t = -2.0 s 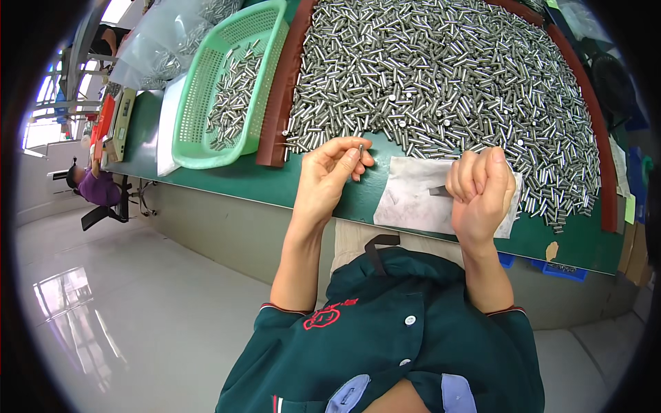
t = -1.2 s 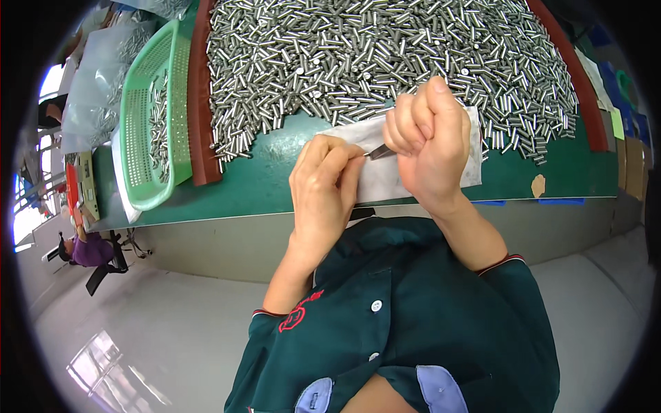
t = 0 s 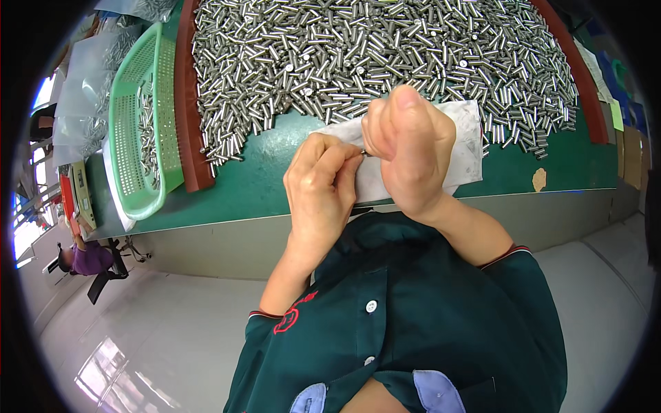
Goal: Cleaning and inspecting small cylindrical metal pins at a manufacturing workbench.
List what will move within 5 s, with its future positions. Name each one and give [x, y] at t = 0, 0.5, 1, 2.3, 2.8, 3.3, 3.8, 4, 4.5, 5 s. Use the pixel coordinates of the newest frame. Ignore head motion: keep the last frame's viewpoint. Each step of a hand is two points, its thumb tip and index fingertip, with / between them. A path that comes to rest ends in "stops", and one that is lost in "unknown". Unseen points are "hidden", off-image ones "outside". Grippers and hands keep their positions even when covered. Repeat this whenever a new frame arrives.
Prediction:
small cylindrical metal pin: [362, 152] [331, 145] [326, 145] hidden hidden hidden hidden hidden hidden hidden
small cylindrical metal pin: hidden hidden hidden hidden hidden hidden [274, 123] [283, 127] [287, 135] hidden
left hand: [350, 158]/[348, 155] [327, 152]/[329, 142] [324, 152]/[321, 141] [266, 128]/[261, 133] [264, 139]/[267, 133] [255, 139]/[267, 132] [280, 129]/[267, 131] [280, 136]/[275, 131] [303, 143]/[275, 144] [290, 127]/[274, 147]
right hand: [404, 87]/[402, 143] [414, 80]/[408, 134] [415, 77]/[409, 130] unknown

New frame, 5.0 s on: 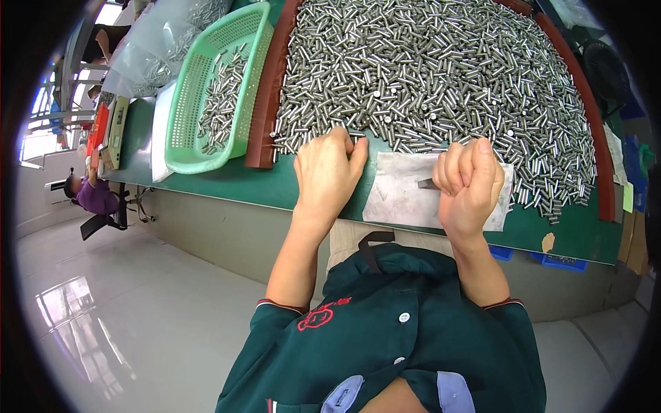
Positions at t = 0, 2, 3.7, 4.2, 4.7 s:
left hand: [360, 144]/[340, 156] [362, 135]/[341, 139] [350, 129]/[340, 126] [347, 134]/[341, 128] [351, 124]/[344, 127]

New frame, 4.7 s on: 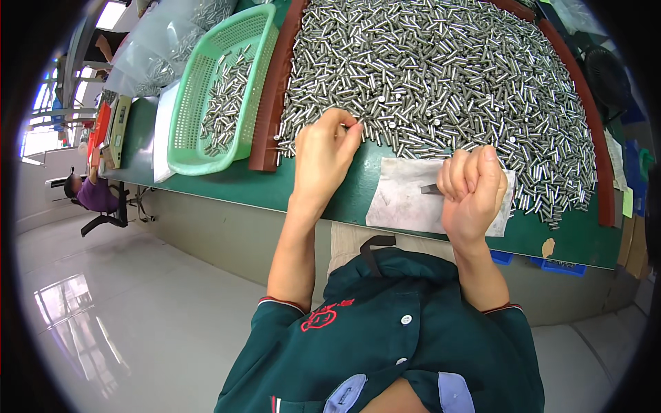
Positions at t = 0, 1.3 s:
left hand: [355, 129]/[348, 131] [337, 135]/[341, 148]

